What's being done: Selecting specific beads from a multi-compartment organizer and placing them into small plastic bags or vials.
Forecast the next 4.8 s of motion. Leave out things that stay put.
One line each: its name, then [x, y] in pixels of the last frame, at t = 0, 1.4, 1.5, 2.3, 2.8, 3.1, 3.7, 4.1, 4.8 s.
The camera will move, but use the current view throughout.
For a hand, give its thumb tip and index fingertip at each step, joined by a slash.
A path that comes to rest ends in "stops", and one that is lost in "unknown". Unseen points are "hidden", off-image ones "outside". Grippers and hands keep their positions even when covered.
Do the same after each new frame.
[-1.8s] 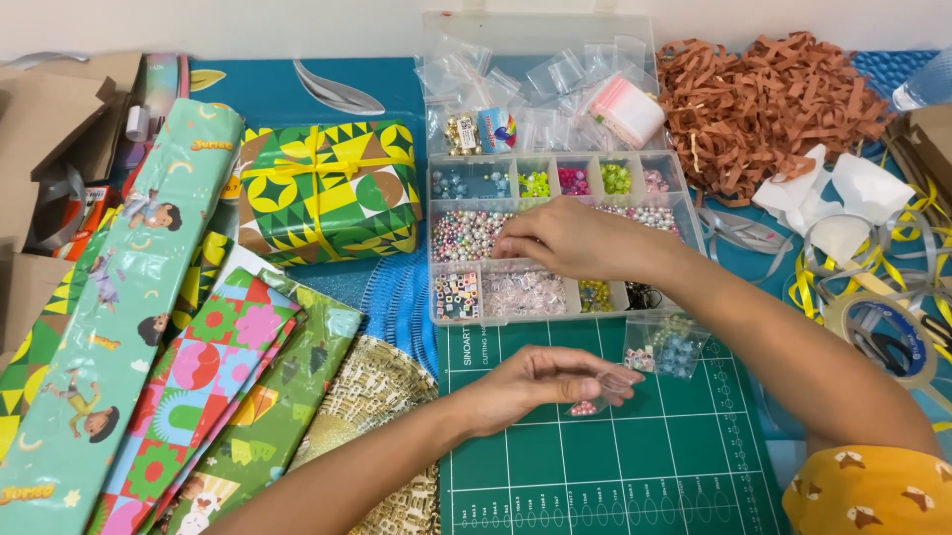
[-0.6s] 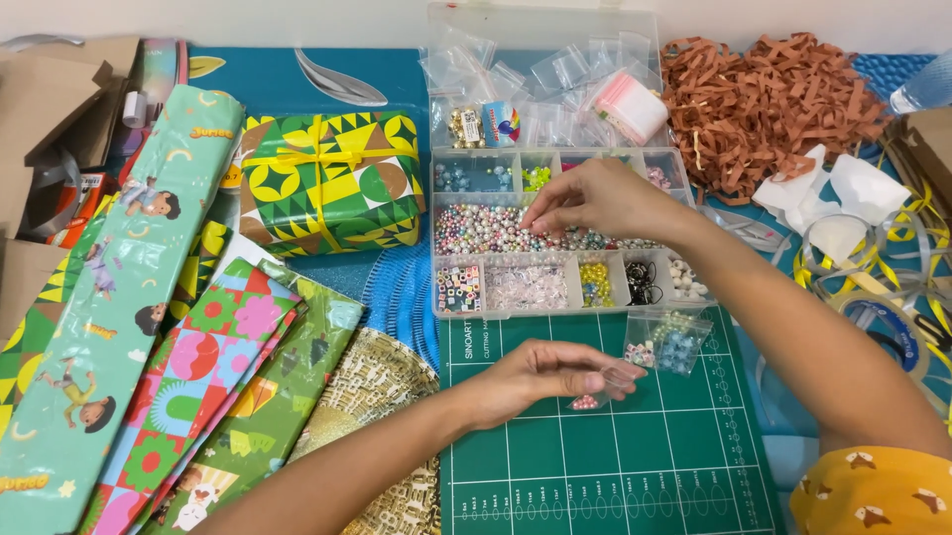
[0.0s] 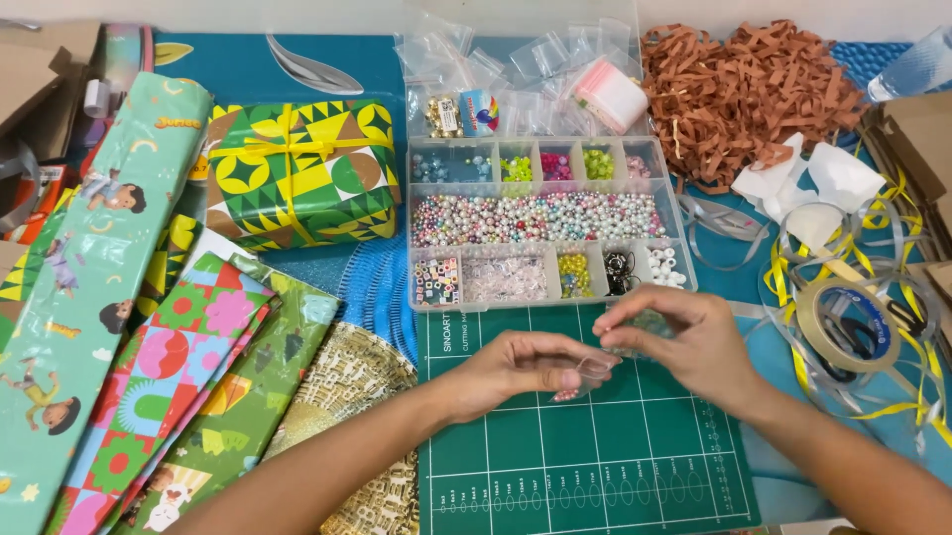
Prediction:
left hand: [583, 379]/[609, 358] [580, 380]/[602, 358] [584, 379]/[608, 357] [578, 371]/[608, 352] [578, 370]/[606, 352] [579, 371]/[606, 354] [576, 373]/[606, 353] [571, 363]/[601, 345] [571, 364]/[598, 346]
right hand: [602, 341]/[599, 328] [614, 352]/[600, 317] [615, 346]/[605, 314] [588, 192]/[573, 188] [567, 228]/[592, 252] [564, 232]/[605, 255] [584, 243]/[570, 239] [617, 329]/[594, 337] [610, 335]/[554, 310]

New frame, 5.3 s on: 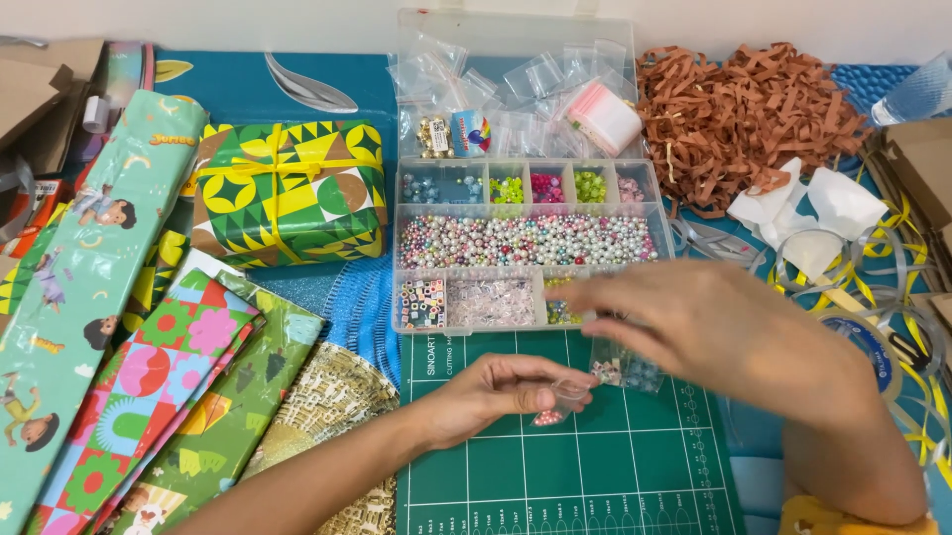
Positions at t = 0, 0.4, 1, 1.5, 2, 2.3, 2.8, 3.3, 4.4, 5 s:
right hand: [591, 335]/[560, 302] [569, 215]/[547, 215] [562, 220]/[544, 220] [565, 215]/[550, 214] [578, 212]/[556, 210] [577, 272]/[546, 272] [611, 401]/[524, 349] [595, 419]/[513, 354] [572, 228]/[577, 228] [582, 240]/[582, 240]

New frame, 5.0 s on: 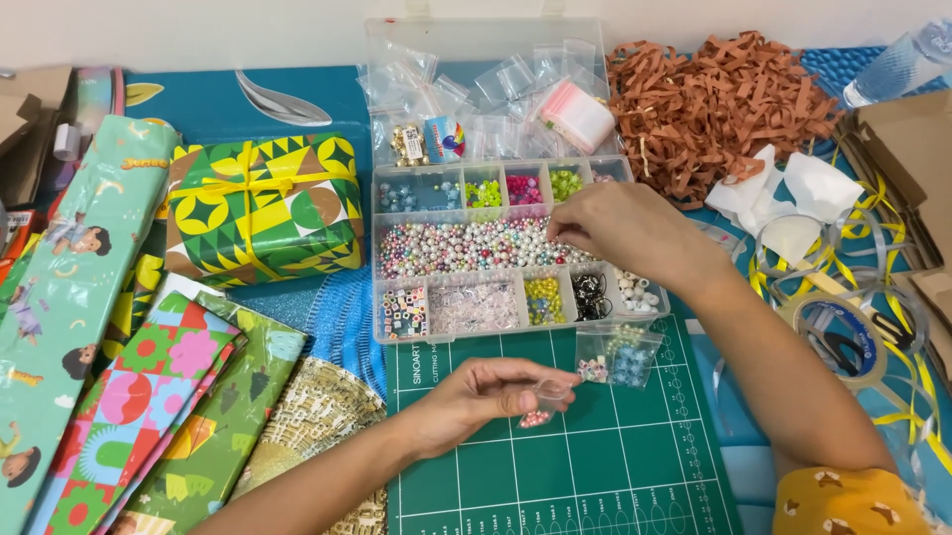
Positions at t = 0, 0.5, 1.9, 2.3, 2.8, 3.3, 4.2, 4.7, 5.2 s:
right hand: [560, 241]/[560, 241] [559, 247]/[560, 249] [602, 218]/[589, 213] [602, 222]/[588, 226] [564, 243]/[564, 239] [569, 235]/[577, 247] [560, 230]/[569, 242] [574, 382]/[561, 383] [563, 398]/[551, 393]

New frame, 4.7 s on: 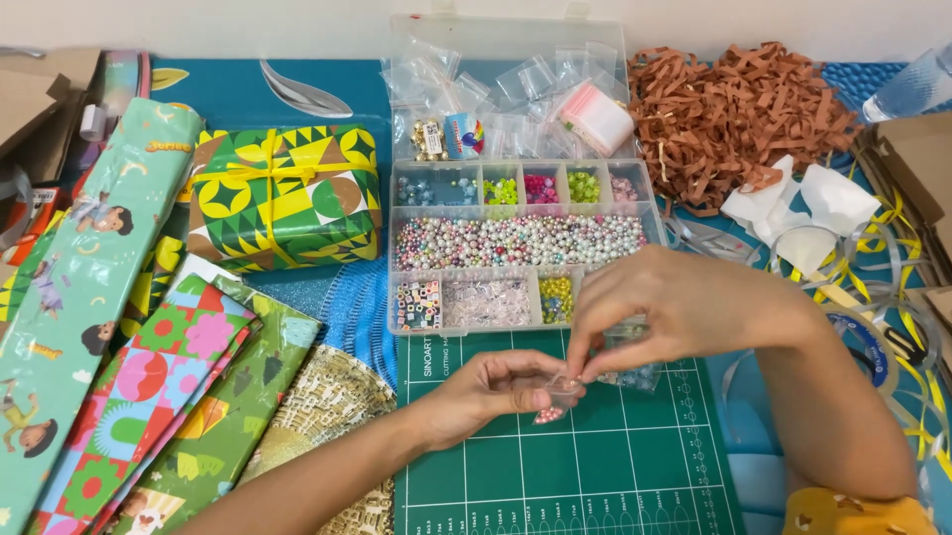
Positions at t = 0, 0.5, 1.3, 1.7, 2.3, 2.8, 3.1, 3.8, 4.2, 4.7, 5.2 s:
right hand: [589, 379]/[576, 380] [576, 396]/[564, 390] [582, 229]/[565, 229] [570, 237]/[553, 243] [550, 247]/[545, 243] [570, 236]/[553, 230] [552, 245]/[546, 241] [561, 242]/[548, 235] [561, 246]/[554, 235] [559, 236]/[566, 245] [563, 243]/[562, 241]

